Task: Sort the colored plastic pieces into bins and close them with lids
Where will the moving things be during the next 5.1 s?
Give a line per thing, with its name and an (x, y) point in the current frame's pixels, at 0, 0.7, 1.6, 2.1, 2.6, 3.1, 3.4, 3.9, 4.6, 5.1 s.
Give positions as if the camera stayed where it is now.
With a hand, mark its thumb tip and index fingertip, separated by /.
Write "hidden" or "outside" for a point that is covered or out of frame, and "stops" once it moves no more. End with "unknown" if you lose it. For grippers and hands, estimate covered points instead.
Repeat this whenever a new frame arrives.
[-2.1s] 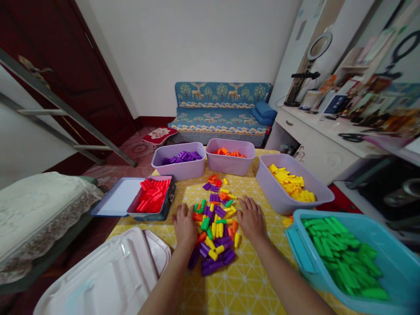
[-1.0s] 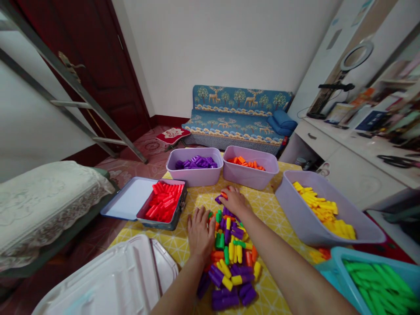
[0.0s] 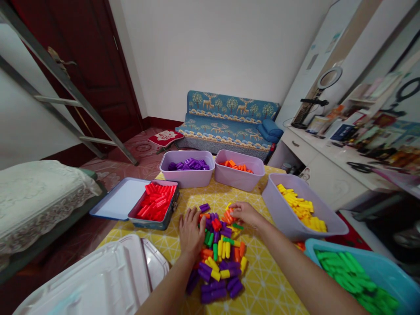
small bunch of yellow plastic pieces: hidden (231, 208) (231, 208) (231, 208) (230, 209) (233, 205) (257, 202) (306, 206) hidden hidden
right hand: (229, 210)/(230, 206) (243, 181)/(245, 174) (241, 214)/(236, 214) (241, 223)/(240, 225) (238, 214)/(230, 204) (232, 210)/(231, 203) (256, 202)/(257, 203) (318, 200)/(311, 197) (223, 235)/(220, 224) (225, 224)/(220, 220)

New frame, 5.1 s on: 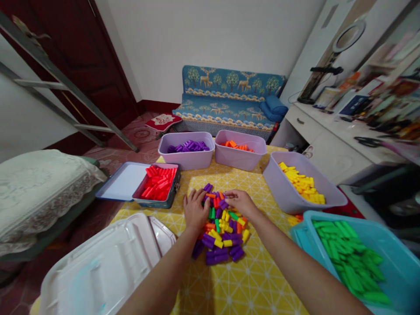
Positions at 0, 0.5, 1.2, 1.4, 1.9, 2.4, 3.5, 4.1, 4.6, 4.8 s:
pile of mixed colored plastic pieces: (222, 227) (222, 227) (220, 220) (217, 213) (223, 213) stops
purple plastic piece: (229, 196) (205, 138) hidden hidden hidden hidden hidden hidden hidden hidden
right hand: (227, 202)/(221, 198) (213, 149)/(214, 144) (225, 243)/(218, 223) (230, 214)/(228, 201) (242, 202)/(240, 197) (242, 205)/(241, 201) (246, 212)/(247, 201) (241, 206)/(240, 195) stops

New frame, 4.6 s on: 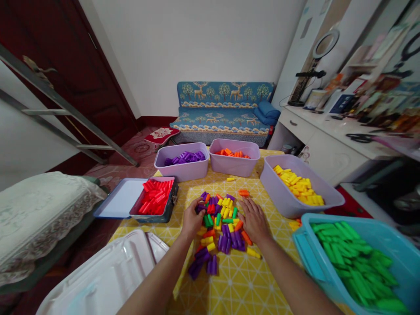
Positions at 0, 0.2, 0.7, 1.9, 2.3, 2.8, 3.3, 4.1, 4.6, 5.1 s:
orange plastic piece: hidden hidden hidden (211, 233) (213, 232) (225, 183) hidden hidden hidden hidden
left hand: (203, 211)/(205, 199) (208, 213)/(209, 202) (214, 209)/(214, 206) (206, 238)/(209, 230) (212, 235)/(213, 232) (229, 191)/(225, 188) (208, 193)/(208, 189) (214, 216)/(215, 202) (204, 208)/(206, 195) (209, 207)/(208, 197)
right hand: (240, 212)/(239, 201) (240, 213)/(239, 202) (240, 212)/(240, 202) (241, 212)/(239, 202) (241, 213)/(240, 202) (241, 212)/(240, 202) (241, 212)/(239, 202) (242, 213)/(240, 202) (248, 217)/(241, 202) (248, 211)/(244, 202)

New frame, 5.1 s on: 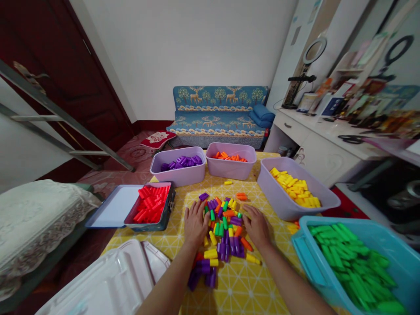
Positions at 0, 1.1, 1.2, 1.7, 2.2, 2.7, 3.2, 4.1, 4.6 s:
yellow plastic piece: (228, 182) (228, 182) (228, 182) (228, 182) (228, 182) (227, 187) (236, 201) (229, 217) hidden
orange ridged plastic piece: (242, 196) (229, 198) (227, 202) (228, 203) hidden hidden hidden hidden hidden
right hand: (247, 215)/(242, 206) (228, 200)/(230, 201) (226, 204)/(229, 206) (229, 200)/(231, 199) (233, 191)/(228, 186) (230, 192)/(223, 187) (239, 201)/(236, 198) (232, 219)/(228, 213) (239, 214)/(235, 211)

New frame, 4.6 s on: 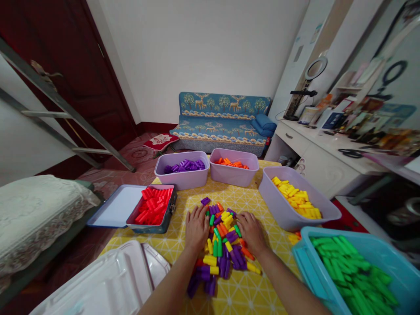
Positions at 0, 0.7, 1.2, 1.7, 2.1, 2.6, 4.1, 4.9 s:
left hand: (207, 217)/(208, 208) (206, 219)/(208, 217) (218, 226)/(215, 214) (214, 224)/(216, 217) (213, 223)/(216, 217) (213, 224)/(216, 217) (213, 224)/(216, 217) (216, 210)/(223, 206)
right hand: (240, 222)/(236, 218) (240, 222)/(236, 215) (240, 221)/(236, 215) (228, 223)/(220, 214) (236, 216)/(231, 210) (236, 212)/(231, 208) (245, 221)/(242, 213) (242, 223)/(241, 212)

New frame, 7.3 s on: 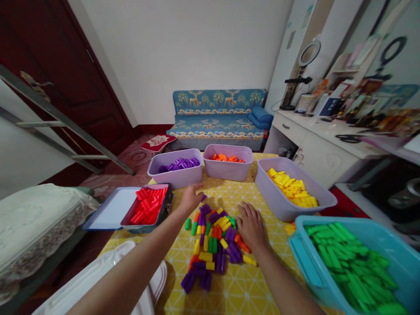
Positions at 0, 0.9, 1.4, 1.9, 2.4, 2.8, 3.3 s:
purple ridged plastic piece: (203, 198) (203, 198) (203, 198) (203, 198) (203, 198) (203, 198) (205, 208)
left hand: (203, 189)/(205, 184) (205, 220)/(207, 206) (207, 212)/(204, 209) (204, 211)/(201, 202) (191, 219)/(191, 211) (203, 206)/(205, 195) (203, 211)/(210, 205)

